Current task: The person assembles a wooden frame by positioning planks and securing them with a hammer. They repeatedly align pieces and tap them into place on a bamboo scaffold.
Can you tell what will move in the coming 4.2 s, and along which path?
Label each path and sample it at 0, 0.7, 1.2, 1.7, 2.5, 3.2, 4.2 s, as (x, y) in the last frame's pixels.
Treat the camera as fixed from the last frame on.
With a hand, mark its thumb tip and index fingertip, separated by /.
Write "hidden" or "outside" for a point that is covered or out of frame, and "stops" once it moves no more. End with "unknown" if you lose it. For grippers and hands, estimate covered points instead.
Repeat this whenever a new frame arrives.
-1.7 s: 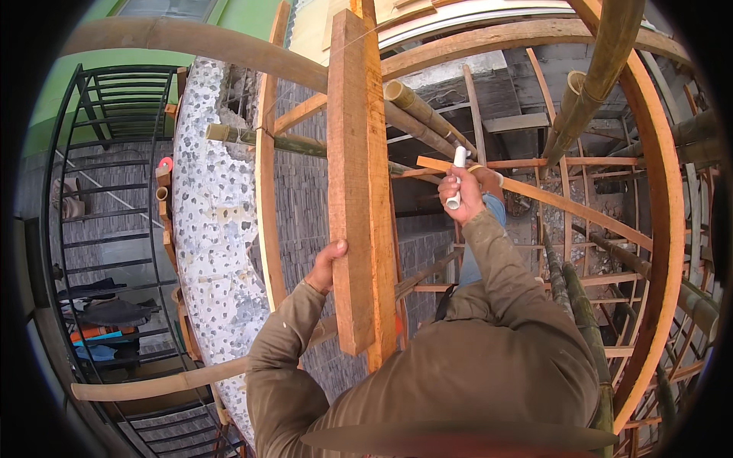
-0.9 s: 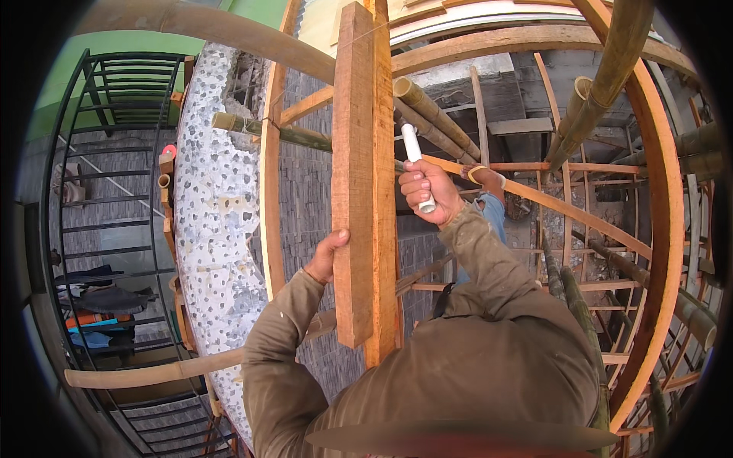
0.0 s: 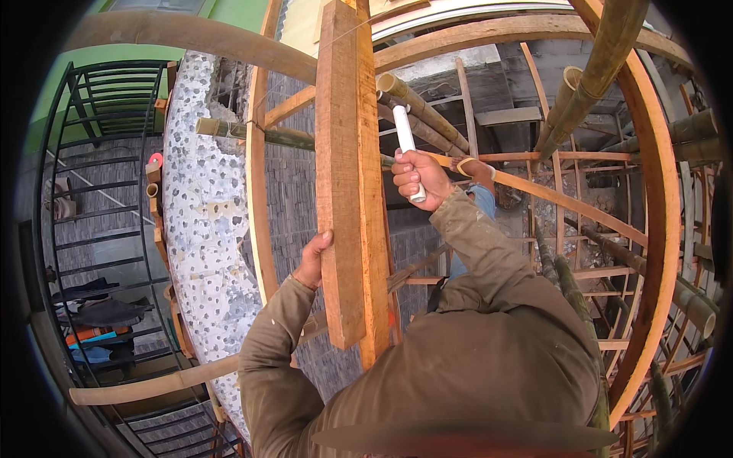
hammer with white handle: (405, 135) (407, 141) (434, 142) (460, 149) (503, 166) (526, 159) (522, 161)
short reddish-brown wooden plank: (338, 175) (314, 182) (241, 284) (261, 249) (303, 158) (303, 106) (296, 98)
left hand: (330, 231)/(356, 228) (354, 243)/(345, 232) (299, 374)/(293, 357) (320, 274)/(321, 269) (319, 154)/(337, 148) (301, 105)/(312, 103) (311, 94)/(313, 108)
right hand: (403, 156)/(405, 157) (409, 167)/(409, 164) (437, 159)/(432, 162) (462, 166)/(464, 167) (501, 179)/(507, 182) (523, 174)/(528, 177) (518, 175)/(521, 176)

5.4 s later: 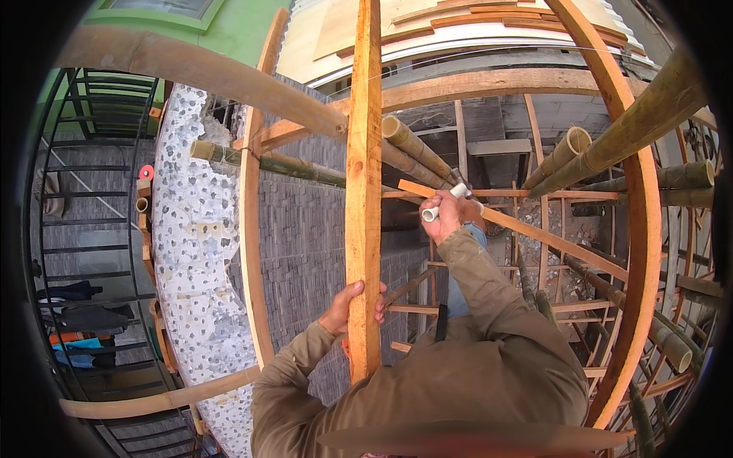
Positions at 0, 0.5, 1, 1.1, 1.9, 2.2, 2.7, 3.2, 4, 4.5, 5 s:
hammer with white handle: (454, 196) (403, 174) (424, 178) (445, 193) (447, 192) (421, 183) (445, 201) (457, 215) (512, 168) (463, 163) (430, 156)
right hand: (439, 192)/(439, 192) (413, 203)/(416, 205) (420, 205)/(421, 204) (428, 203)/(431, 204) (434, 206)/(438, 210) (419, 211)/(421, 211) (433, 210)/(437, 215) (440, 204)/(445, 208) (486, 174)/(483, 178) (447, 173)/(451, 169) (415, 187)/(423, 179)

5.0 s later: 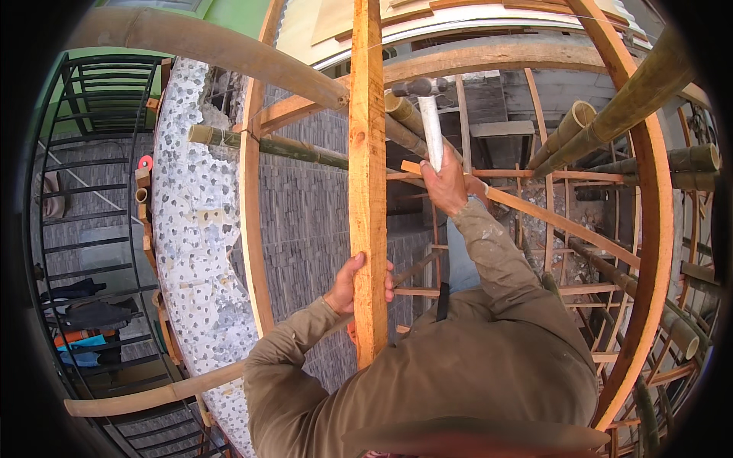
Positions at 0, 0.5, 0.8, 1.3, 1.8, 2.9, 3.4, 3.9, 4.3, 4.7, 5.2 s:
hammer with white handle: (433, 129) (462, 144) hidden hidden hidden (524, 189) (475, 181) (310, 392) (304, 396) (304, 396) (295, 394)
left hand: (352, 251)/(387, 267) (377, 241)/(401, 258) (387, 217)/(415, 216) (371, 366)/(353, 337) outside outside (310, 411)/(290, 402) (292, 402)/(312, 380) (267, 389)/(290, 392) (274, 391)/(296, 391) (279, 388)/(300, 389)
right hand: (418, 161)/(427, 154) (451, 177)/(453, 169) (471, 184)/(475, 187) (409, 233)/(416, 231) (407, 247)/(415, 244) (511, 206)/(519, 209) (457, 219)/(464, 209) (351, 376)/(343, 355) (529, 239)/(534, 241) (530, 252)/(533, 254) (531, 247)/(534, 247)

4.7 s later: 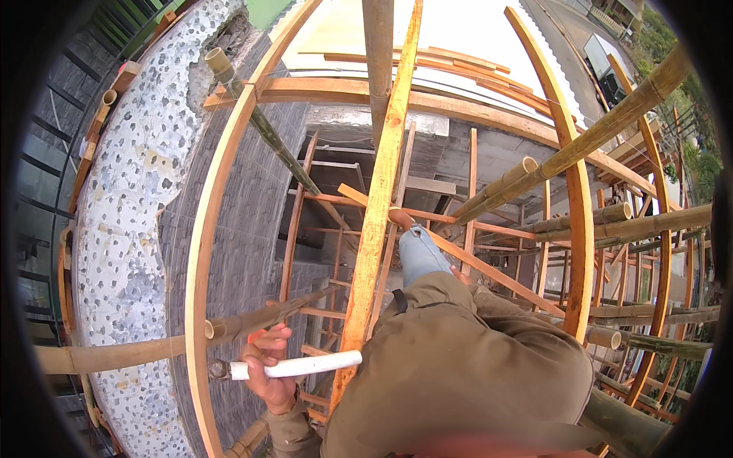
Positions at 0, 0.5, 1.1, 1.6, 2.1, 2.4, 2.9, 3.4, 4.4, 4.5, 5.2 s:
hammer with white handle: (284, 368) (280, 361) (283, 360) (266, 371) (291, 358) (269, 369) (268, 395) (284, 383) (301, 362) (300, 362) (267, 368)
short reddish-brown wooden plank: (300, 87) (300, 87) (300, 87) (300, 87) (300, 87) (300, 87) (300, 87) (300, 87) (322, 64) (321, 61) outside
left hand: (245, 360)/(269, 363) (263, 349)/(282, 356) (261, 342)/(281, 354) (260, 350)/(273, 358) (315, 348)/(306, 348) (298, 341)/(299, 346) (282, 364)/(287, 368) (287, 349)/(292, 357) (300, 329)/(305, 335) (298, 329)/(304, 335) (275, 336)/(277, 343)
right hand: (457, 274)/(459, 277) (458, 270)/(460, 272) (461, 264)/(464, 265) (462, 262)/(463, 263) (443, 250)/(445, 254) (431, 191)/(433, 186) (405, 37)/(406, 55) (362, 68)/(367, 57) (339, 77)/(349, 75) (339, 75)/(348, 76) outside/(445, 1)

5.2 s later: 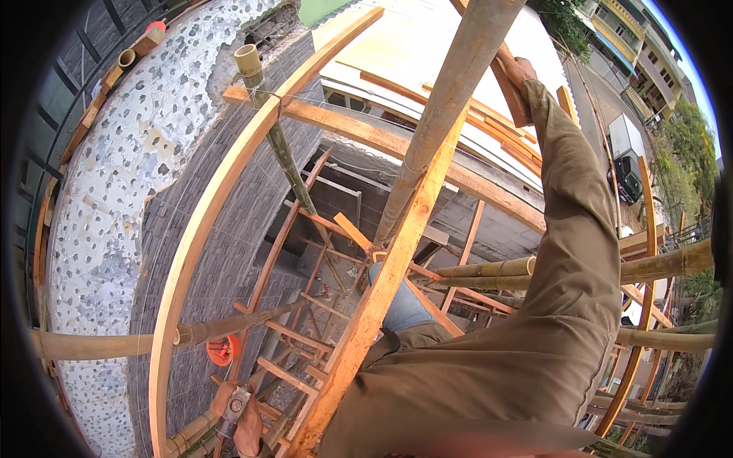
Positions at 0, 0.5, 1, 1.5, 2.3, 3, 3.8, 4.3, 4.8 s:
hammer with white handle: (235, 412) (230, 403) (211, 403) (204, 403) (212, 410) (228, 415) (224, 412) (231, 409) (231, 409)
short reddish-brown wooden plank: (499, 55) (523, 135) (546, 175) (555, 190) (564, 233) (546, 217) (536, 210) (532, 204) (530, 200)
left hand: (246, 385)/(247, 390) (248, 386)/(240, 386) (234, 382)/(234, 384) (223, 378)/(224, 381) (231, 394)/(231, 395) (251, 397)/(251, 399) (251, 395)/(253, 399) (256, 395)/(253, 396) (259, 395)/(256, 395)
right hand: (494, 55)/(509, 68) (551, 153)/(567, 141) (544, 180)/(559, 164) (524, 159)/(530, 151) (580, 172)/(582, 167) (529, 191)/(526, 179) stops

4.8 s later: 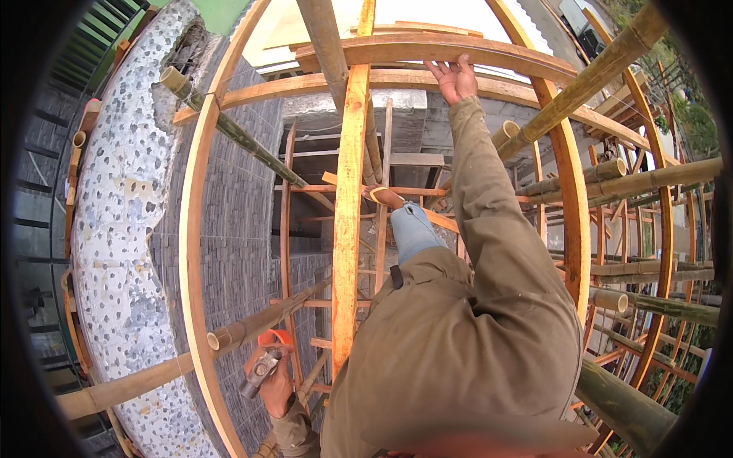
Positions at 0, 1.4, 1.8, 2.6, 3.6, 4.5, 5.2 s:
hammer with white handle: (261, 372) (265, 363) (257, 357) (322, 218) (339, 223) (326, 274) (295, 324)
left hand: (281, 348)/(281, 350) (288, 339)/(289, 344) (280, 326)/(284, 330) (323, 189)/(343, 187) (372, 219)/(364, 197) (364, 258)/(367, 248) (307, 315)/(319, 314)
right hand: (464, 54)/(457, 49) (462, 56)/(459, 51) (451, 93)/(451, 91) (356, 252)/(343, 223) (357, 252)/(358, 232) (354, 279)/(337, 251) (422, 233)/(424, 236)

